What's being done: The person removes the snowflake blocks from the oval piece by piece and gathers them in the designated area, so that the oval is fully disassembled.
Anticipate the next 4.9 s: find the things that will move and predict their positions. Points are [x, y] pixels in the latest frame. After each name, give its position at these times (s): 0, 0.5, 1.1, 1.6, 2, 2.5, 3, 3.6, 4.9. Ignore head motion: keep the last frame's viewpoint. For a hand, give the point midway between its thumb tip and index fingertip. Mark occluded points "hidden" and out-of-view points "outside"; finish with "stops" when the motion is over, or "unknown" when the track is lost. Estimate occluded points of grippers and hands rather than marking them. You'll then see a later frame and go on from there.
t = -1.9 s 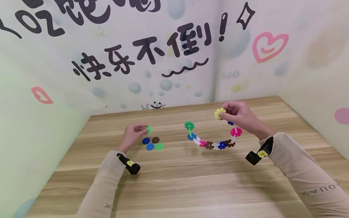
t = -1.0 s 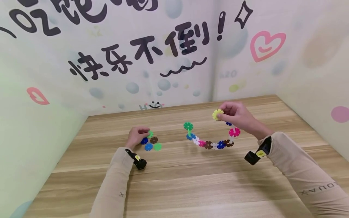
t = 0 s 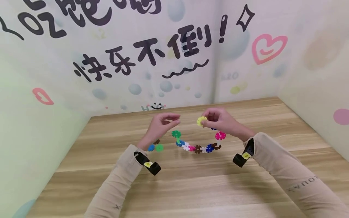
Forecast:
multicolored snowflake block chain: [203, 148] [199, 149] [199, 149] [203, 150] [214, 147] [221, 145] [221, 147] [220, 147] [201, 153]
yellow snowflake block: [202, 121] [195, 123] [191, 121] [188, 121] [166, 124] [144, 126] [141, 144] [142, 149] hidden
white snowflake block: hidden hidden [197, 122] [197, 122] [212, 112] [219, 113] [217, 115] [216, 116] [194, 121]
dark blue snowflake block: [214, 128] [210, 125] [205, 121] [204, 119] [220, 111] [227, 112] [226, 113] [225, 114] [201, 118]
pink snowflake block: [220, 136] [215, 137] [211, 133] [220, 128] [226, 124] [233, 124] [233, 126] [232, 127] [209, 130]
left hand: [179, 120] [192, 123] [187, 120] [186, 120] unknown
right hand: [201, 123] [194, 126] [195, 123] [195, 123] [210, 117] [218, 115] [217, 116] [216, 118] [194, 123]

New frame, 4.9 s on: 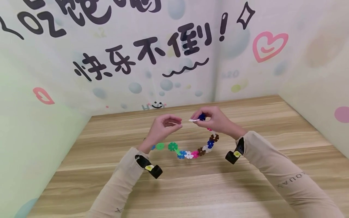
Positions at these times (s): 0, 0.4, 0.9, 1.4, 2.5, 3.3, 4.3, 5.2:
multicolored snowflake block chain: [201, 151] [203, 154] [200, 155] [199, 151] [214, 145] [214, 151] [216, 151] [207, 148]
white snowflake block: [194, 120] [193, 122] [194, 123] [192, 119] [166, 122] [142, 134] [140, 141] hidden
dark blue snowflake block: [202, 117] [201, 118] [201, 120] [197, 117] [219, 116] [216, 122] [217, 123] [206, 125]
pink snowflake block: [210, 129] [210, 131] [209, 132] [208, 128] [230, 127] [227, 131] [228, 132] [217, 133]
left hand: [180, 123] [188, 121] [191, 123] [188, 120] [166, 122] [140, 131] [138, 139] [161, 125]
right hand: [194, 121] [193, 123] [192, 123] [195, 118] [215, 117] [214, 123] [214, 124] [204, 126]

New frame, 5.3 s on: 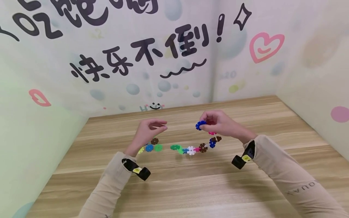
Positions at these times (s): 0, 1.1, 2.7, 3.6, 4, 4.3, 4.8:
multicolored snowflake block chain: [203, 147] [198, 145] [206, 144] [219, 146] stops
dark blue snowflake block: [201, 125] [188, 121] [170, 120] [138, 131] [140, 134] [140, 136] [140, 137]
white snowflake block: hidden [197, 121] [196, 120] [208, 119] [208, 120] [208, 120] [205, 121]
pink snowflake block: [213, 133] [203, 122] [206, 119] [217, 118] [217, 118] [217, 118] [215, 119]
left hand: [166, 125] [185, 121] [169, 122] [138, 130] [140, 132] [139, 134] [142, 128]
right hand: [200, 127] [190, 122] [195, 123] [207, 121] [208, 122] [208, 122] [205, 123]

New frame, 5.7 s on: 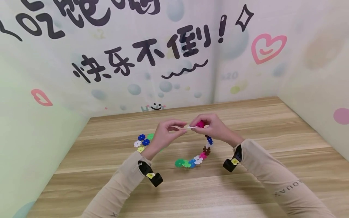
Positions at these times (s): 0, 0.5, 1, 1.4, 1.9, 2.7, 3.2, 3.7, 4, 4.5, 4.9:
multicolored snowflake block chain: [206, 151] [203, 153] [202, 148] [205, 148] [215, 143] [214, 143] [213, 144] [211, 143] [207, 145] [200, 147] [200, 147]
white snowflake block: [191, 127] [191, 127] [189, 124] [190, 126] [163, 125] [150, 152] [150, 156] stops
pink snowflake block: [200, 125] [198, 124] [195, 122] [195, 124] [211, 118] [210, 119] [209, 119] [206, 121] [201, 124] [194, 125] [191, 126]
left hand: [185, 127] [187, 127] [184, 125] [186, 126] [162, 126] [150, 150] [149, 154] [155, 144] [172, 132] [190, 125] [189, 125]
right hand: [192, 128] [190, 127] [193, 123] [195, 122] [209, 118] [207, 119] [207, 120] [204, 122] [198, 124] [193, 126] [191, 126]

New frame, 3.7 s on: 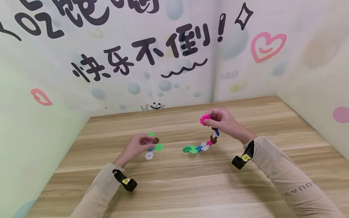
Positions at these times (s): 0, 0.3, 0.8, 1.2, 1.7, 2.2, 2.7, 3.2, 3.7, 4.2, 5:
multicolored snowflake block chain: [210, 142] [206, 144] [199, 146] [199, 146] [206, 144] [212, 141] [222, 141] [222, 142] [222, 142] [222, 142] [210, 143]
pink snowflake block: [205, 121] [200, 123] [193, 125] [190, 125] [184, 122] [176, 123] [144, 129] [133, 147] [130, 151] stops
white snowflake block: hidden hidden hidden hidden [193, 122] [198, 120] [212, 114] [212, 116] [211, 117] [212, 117] [198, 122]
left hand: [155, 143] [171, 132] [190, 124] [188, 124] [182, 121] [176, 121] [146, 128] [134, 145] [131, 149] [132, 148] [167, 127]
right hand: [203, 121] [197, 123] [192, 126] [190, 125] [190, 123] [200, 121] [212, 117] [211, 118] [210, 119] [210, 119] [196, 125]

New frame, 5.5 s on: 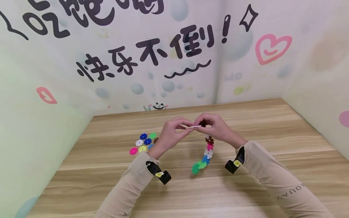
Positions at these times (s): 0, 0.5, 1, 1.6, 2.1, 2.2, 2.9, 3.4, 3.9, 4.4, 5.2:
multicolored snowflake block chain: [210, 148] [204, 151] [209, 146] [211, 151] [228, 146] [227, 145] [225, 145] [225, 146] [221, 145] [210, 145] [202, 146]
white snowflake block: [195, 127] [194, 125] [191, 124] [190, 129] [154, 120] [147, 121] [131, 141] [130, 143] stops
left hand: [193, 127] [190, 125] [189, 124] [188, 129] [156, 120] [149, 121] [130, 139] [130, 142] [134, 135] [165, 128] [186, 127]
right hand: [195, 128] [194, 126] [195, 124] [196, 130] [215, 122] [216, 121] [217, 122] [216, 124] [212, 125] [199, 128] [187, 131]

